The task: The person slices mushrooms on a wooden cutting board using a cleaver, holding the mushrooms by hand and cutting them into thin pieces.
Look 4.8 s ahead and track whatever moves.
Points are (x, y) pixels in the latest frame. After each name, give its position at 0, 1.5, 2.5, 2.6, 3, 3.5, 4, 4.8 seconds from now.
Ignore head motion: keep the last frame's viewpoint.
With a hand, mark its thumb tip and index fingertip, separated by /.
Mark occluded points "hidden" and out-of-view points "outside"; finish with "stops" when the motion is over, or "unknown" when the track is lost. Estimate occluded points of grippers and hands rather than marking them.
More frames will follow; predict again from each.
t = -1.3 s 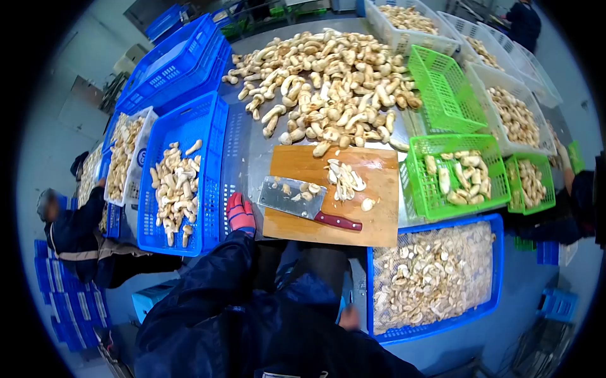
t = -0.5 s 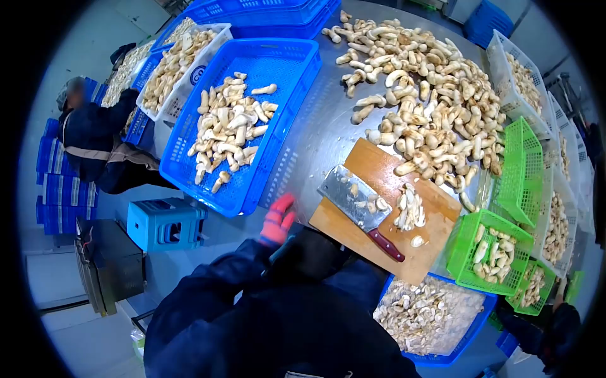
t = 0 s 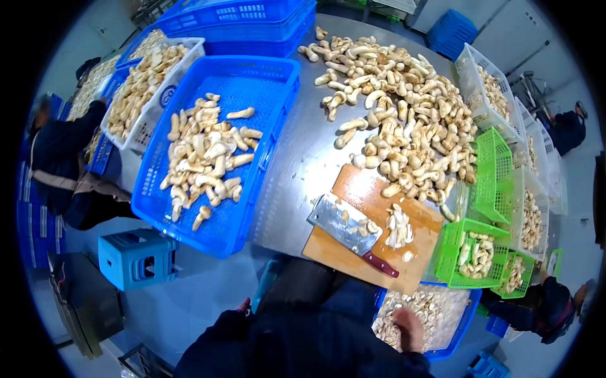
cleaver with red handle: (348, 228) (391, 230) (339, 257) (349, 250) (362, 251) (365, 264) (364, 261) (371, 247)
small mushroom piece: hidden hidden (313, 216) (319, 225) (354, 246) (356, 233) (355, 234) hidden
left hand: (247, 297)/(251, 307) (343, 214)/(374, 218) (314, 220)/(316, 211) (320, 229)/(322, 221) (352, 250)/(354, 242) (354, 248)/(355, 243) (353, 248)/(352, 244) (356, 205)/(359, 194)
right hand: (408, 314)/(400, 312) (395, 285)/(391, 273) (349, 292)/(347, 293) (356, 285)/(354, 287) (361, 285)/(366, 279) (367, 304)/(370, 292) (365, 303)/(367, 296) (376, 286)/(375, 289)

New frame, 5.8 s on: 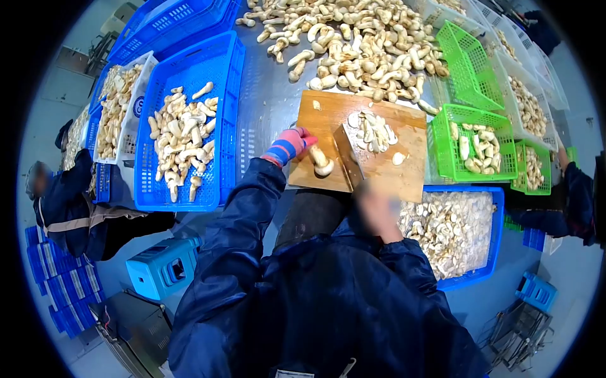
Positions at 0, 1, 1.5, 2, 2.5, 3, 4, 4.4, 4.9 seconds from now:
cleaver with red handle: (349, 159) (344, 165) (339, 164) (355, 161) (345, 164) (356, 165) (356, 166) (341, 165) (327, 171)
thick curved mushroom: (320, 160) (325, 162) (329, 162) (339, 161) (330, 161) (343, 158) (329, 154) (323, 158) (307, 162)
left hand: (314, 139)/(308, 137) (327, 174)/(311, 157) (336, 179)/(323, 159) (340, 170)/(325, 156) (333, 176)/(322, 161) (350, 179)/(338, 153) (326, 169)/(318, 153) (329, 174)/(315, 157) (307, 177)/(295, 162)
right hand: (360, 196)/(363, 195) (353, 203)/(355, 193) (351, 199)/(354, 189) (364, 200)/(366, 191) (354, 203)/(356, 192) (364, 202)/(366, 191) (363, 204)/(364, 198) (352, 204)/(352, 191) (341, 207)/(341, 197)

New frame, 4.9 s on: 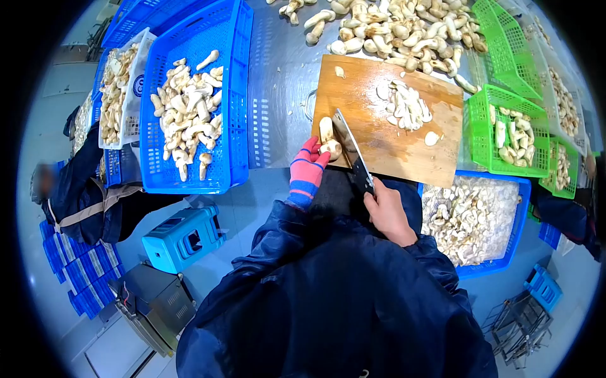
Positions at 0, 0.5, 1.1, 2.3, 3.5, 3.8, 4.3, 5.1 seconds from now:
cleaver with red handle: (352, 151) (363, 144) (361, 150) (372, 147) (382, 137) (376, 131) (396, 124) (375, 126)
thick curved mushroom: (329, 137) (345, 127) (348, 123) (348, 125) (348, 122) (350, 123) hidden hidden
plump white mushroom: (346, 45) (346, 45) (346, 45) (346, 45) (346, 45) (346, 45) (346, 45) (352, 124)
left hand: (328, 154)/(315, 136) (352, 147)/(338, 130) (355, 139)/(345, 122) (357, 144)/(341, 124) (336, 135)/(339, 119) (338, 135)/(341, 121) (257, 80)/(245, 61) (345, 127)/(357, 119)
right hand: (367, 194)/(367, 182) (377, 189)/(380, 174) (381, 199)/(384, 181) (388, 192)/(388, 176) (404, 177)/(405, 174) (397, 169)/(397, 167) (408, 167)/(407, 163) (388, 173)/(388, 163)

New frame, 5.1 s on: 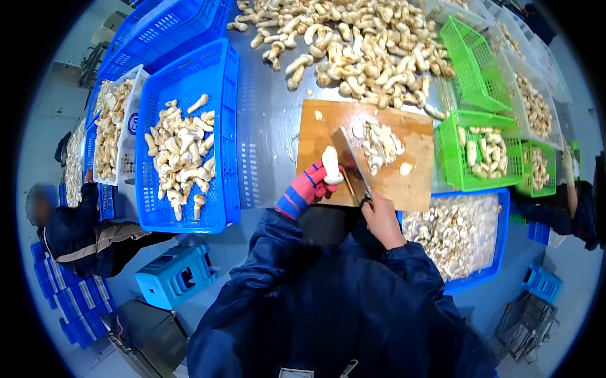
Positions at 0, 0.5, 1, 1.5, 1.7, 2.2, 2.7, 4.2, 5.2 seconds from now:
cleaver with red handle: (352, 164) (336, 176) (340, 188) (339, 177) (336, 167) (342, 185) (338, 155) (368, 165) (368, 164)
plump white mushroom: (331, 165) (315, 170) (330, 178) (326, 173) (325, 173) (324, 172) (323, 174) hidden hidden
slender beige mushroom: (299, 62) (299, 62) (299, 62) (299, 62) (299, 62) (299, 62) (299, 62) (299, 62) (339, 174)
left hand: (326, 168)/(336, 160) (317, 177)/(303, 160) (332, 187)/(316, 164) (332, 188)/(315, 164) (333, 188)/(315, 165) (334, 188)/(316, 164) (332, 185)/(314, 164) (195, 152)/(187, 138) (326, 185)/(332, 171)
right hand: (366, 206)/(366, 197) (354, 215)/(352, 206) (363, 228)/(365, 216) (359, 213)/(358, 206) (358, 204)/(358, 197) (363, 224)/(361, 213) (360, 187)/(357, 189) (381, 200)/(381, 197) (380, 198)/(380, 195)

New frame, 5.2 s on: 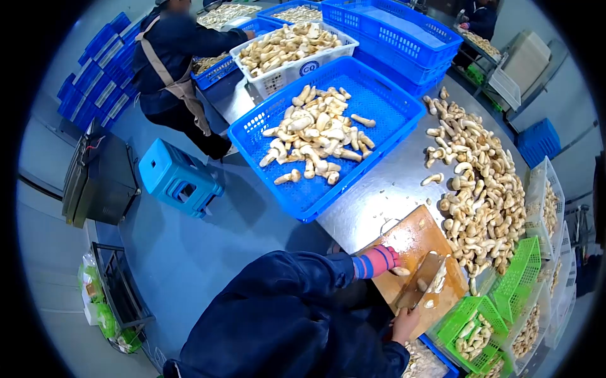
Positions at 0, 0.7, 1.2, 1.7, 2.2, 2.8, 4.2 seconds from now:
cleaver with red handle: (420, 282) (412, 289) (417, 265) (429, 275) (423, 276) (421, 279) (395, 293)
slender beige mushroom: (400, 270) (398, 272) (398, 275) (412, 257) (400, 256) (386, 268) (399, 261)
left hand: (387, 268)/(398, 264) (385, 269)/(395, 265) (390, 271)/(393, 268) (410, 262)/(419, 247) (404, 261)/(405, 260) (393, 256)/(392, 244) (396, 268)/(393, 258)
right hand: (406, 308)/(406, 306) (403, 322)/(406, 318) (406, 292)/(409, 291) (417, 299)/(418, 296) (409, 299)/(410, 299) (402, 302)/(399, 309) (379, 327)/(383, 326)

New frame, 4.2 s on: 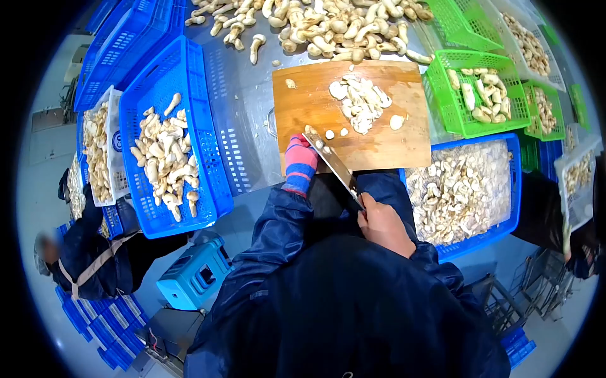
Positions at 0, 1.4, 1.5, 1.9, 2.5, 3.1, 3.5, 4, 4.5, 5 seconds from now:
cleaver with red handle: (333, 168) (352, 115) (347, 131) (332, 122) (362, 118) (365, 116) (328, 141) (336, 140) (335, 154) (333, 134)
round-capped mushroom: hidden hidden hidden hidden hidden (312, 84) (311, 135) (317, 127) (320, 135) (321, 133)
left hand: (320, 141)/(307, 137) (322, 140)/(314, 126) (317, 137)/(312, 125) (317, 136)/(310, 127) (206, 106)/(192, 92) (298, 70)/(302, 68) (310, 137)/(294, 128) (325, 138)/(308, 125) (328, 140)/(314, 131) (330, 145)/(313, 134)
right hand: (362, 211)/(366, 205) (376, 159)/(376, 156) (373, 171)/(375, 166) (354, 161)/(357, 166) (380, 156)/(382, 157) (377, 159)/(379, 155) (348, 180)/(353, 174) (361, 183)/(364, 176) (366, 199)/(366, 185) (362, 171)/(362, 165)

